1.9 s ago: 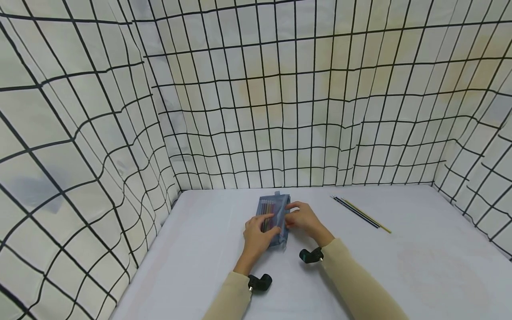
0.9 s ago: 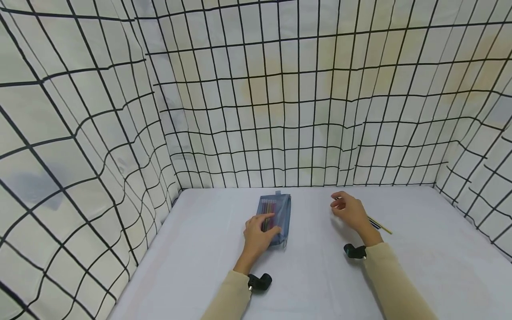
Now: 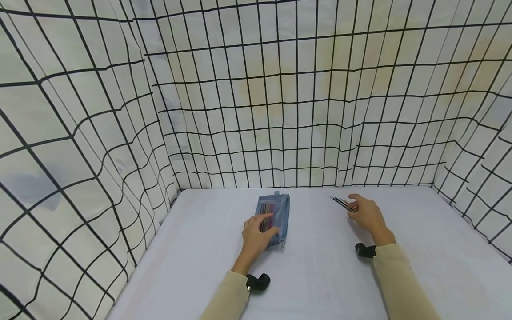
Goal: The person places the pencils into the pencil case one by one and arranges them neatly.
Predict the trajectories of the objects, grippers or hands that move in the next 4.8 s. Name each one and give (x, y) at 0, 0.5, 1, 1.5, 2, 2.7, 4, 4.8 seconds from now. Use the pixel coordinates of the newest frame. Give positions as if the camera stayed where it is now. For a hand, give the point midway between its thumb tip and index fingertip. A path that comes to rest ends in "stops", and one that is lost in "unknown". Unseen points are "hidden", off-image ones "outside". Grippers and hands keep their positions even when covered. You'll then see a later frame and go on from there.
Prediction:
dark blue pencil: (355, 212) (355, 212) (354, 216) (352, 216) (351, 214) (346, 211) (334, 212) (320, 217)
right hand: (338, 204) (339, 208) (340, 209) (340, 209) (339, 207) (334, 201) (324, 204) (309, 209)

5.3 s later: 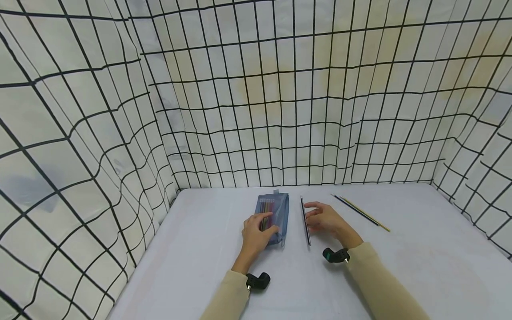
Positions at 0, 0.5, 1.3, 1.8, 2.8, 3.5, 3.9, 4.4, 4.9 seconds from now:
dark blue pencil: (306, 222) (296, 224) (287, 221) (285, 219) hidden hidden hidden hidden hidden
right hand: (295, 212) (285, 215) (278, 208) (277, 208) (278, 211) (310, 202) (323, 199) (331, 198) (336, 200)

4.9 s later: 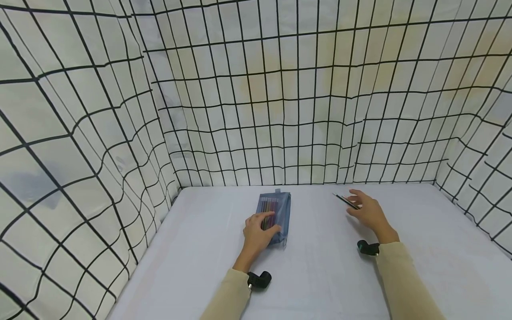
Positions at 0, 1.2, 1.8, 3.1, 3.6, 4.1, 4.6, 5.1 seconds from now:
black pencil: (358, 209) (356, 213) (355, 213) (344, 208) (339, 210) (331, 212) (323, 215) (307, 220)
right hand: (338, 199) (343, 206) (341, 207) (333, 199) (328, 201) (320, 203) (311, 206) (296, 211)

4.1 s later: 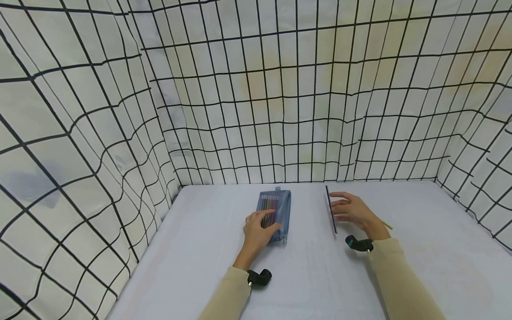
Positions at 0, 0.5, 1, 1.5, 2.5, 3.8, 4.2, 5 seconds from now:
black pencil: (331, 210) (323, 213) (307, 218) (296, 220) (287, 217) hidden hidden hidden
right hand: (320, 201) (311, 204) (297, 210) (287, 211) (278, 206) (287, 208) (303, 204) (328, 196)

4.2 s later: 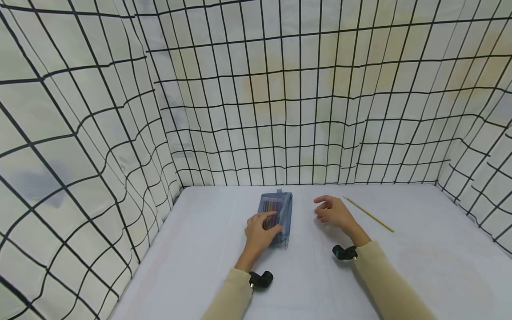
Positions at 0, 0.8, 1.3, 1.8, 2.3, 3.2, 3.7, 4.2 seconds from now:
yellow pencil: (370, 214) (370, 214) (370, 214) (370, 214) (370, 214) (366, 217) (363, 215) (359, 210)
right hand: (304, 206) (330, 198) (340, 199) (348, 201) (352, 206) (351, 207) (348, 208) (345, 201)

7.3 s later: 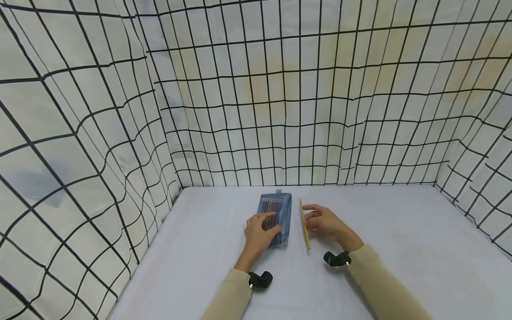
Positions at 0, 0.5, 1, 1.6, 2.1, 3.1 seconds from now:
yellow pencil: (305, 225) (296, 223) (289, 222) (286, 221) hidden hidden
right hand: (294, 214) (285, 213) (279, 208) (277, 206) (276, 210) (296, 211)

